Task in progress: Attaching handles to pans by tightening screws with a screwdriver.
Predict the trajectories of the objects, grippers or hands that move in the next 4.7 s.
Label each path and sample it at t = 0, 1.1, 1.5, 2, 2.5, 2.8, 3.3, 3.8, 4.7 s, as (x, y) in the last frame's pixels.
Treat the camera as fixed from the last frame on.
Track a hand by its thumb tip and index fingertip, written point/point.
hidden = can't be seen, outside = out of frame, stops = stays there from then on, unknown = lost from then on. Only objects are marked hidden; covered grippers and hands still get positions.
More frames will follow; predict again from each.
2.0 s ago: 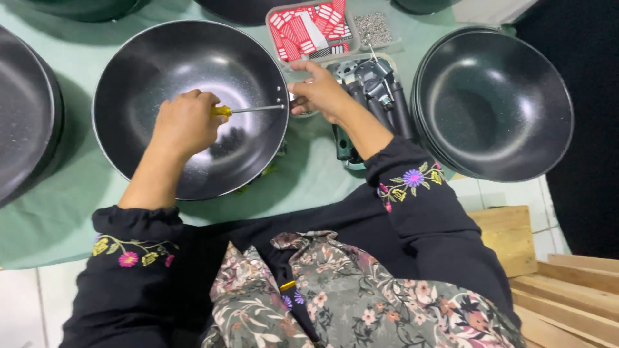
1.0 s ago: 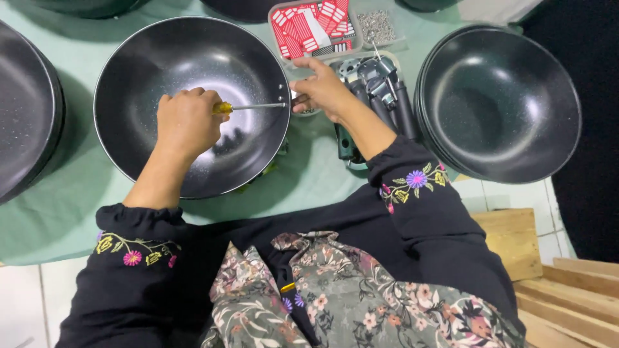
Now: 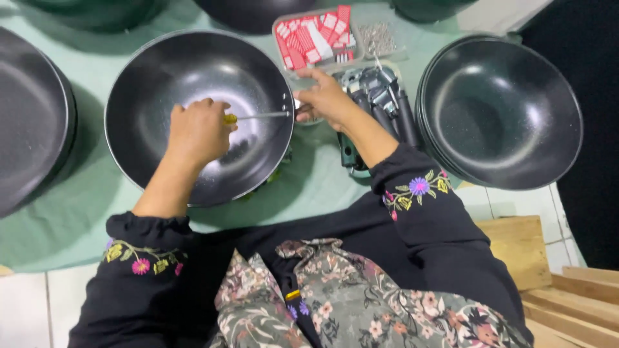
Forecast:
yellow-handled screwdriver: (237, 118) (236, 115) (255, 115) (303, 156) (310, 176) stops
black pan handle: (364, 105) (364, 105) (364, 105) (364, 105) (364, 105) (364, 105) (372, 138) (357, 109) (297, 83)
left hand: (227, 130)/(226, 112) (226, 125)/(227, 116) (254, 131)/(249, 124) (292, 173)/(287, 165) (323, 184)/(307, 183) (327, 178)/(310, 178) (329, 184)/(304, 162) (328, 184)/(314, 171) (264, 85)/(256, 63)
right hand: (294, 94)/(298, 72) (295, 94)/(295, 77) (294, 90)/(296, 75) (342, 63)/(336, 49) (361, 61)/(355, 50) (361, 102)/(362, 89) (358, 122)/(358, 106) (355, 79)/(355, 69) (311, 88)/(309, 64)

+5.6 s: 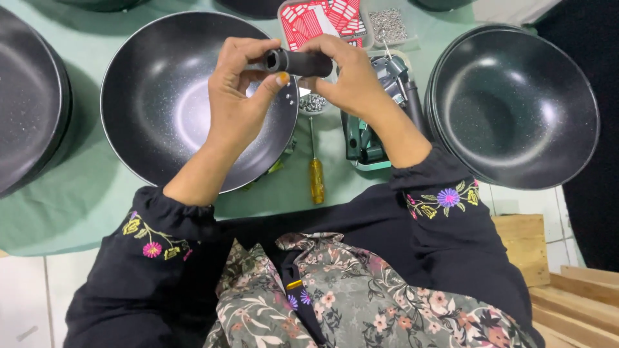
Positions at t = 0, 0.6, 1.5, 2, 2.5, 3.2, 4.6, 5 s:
black pan handle: (300, 63) (337, 57) (352, 69) (357, 56) (359, 72) (355, 75) stops
left hand: (287, 72)/(277, 44) (295, 87)/(292, 62) (315, 95)/(311, 80) (312, 96)/(309, 82) stops
right hand: (303, 82)/(301, 55) (345, 69)/(341, 49) (369, 78)/(358, 60) (347, 74)/(351, 46) (369, 83)/(357, 67) (364, 83)/(349, 73) (354, 91)/(344, 73) (354, 91)/(343, 74)

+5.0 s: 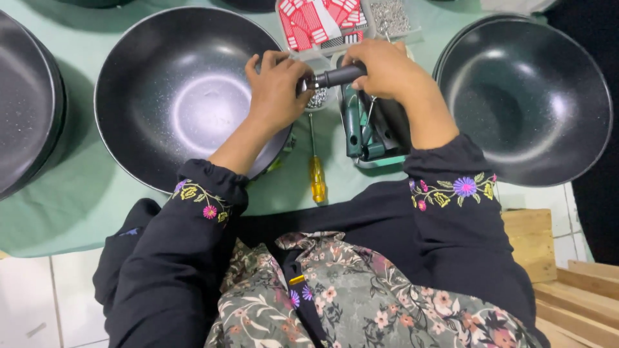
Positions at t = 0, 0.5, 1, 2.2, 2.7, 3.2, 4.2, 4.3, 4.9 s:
right hand: (357, 86)/(346, 68) (359, 86)/(347, 67) (360, 85)/(346, 68) (355, 90)/(345, 71) (349, 90)/(339, 74) (357, 86)/(347, 70) (353, 93)/(345, 62) (361, 93)/(354, 66) (396, 94)/(382, 89)

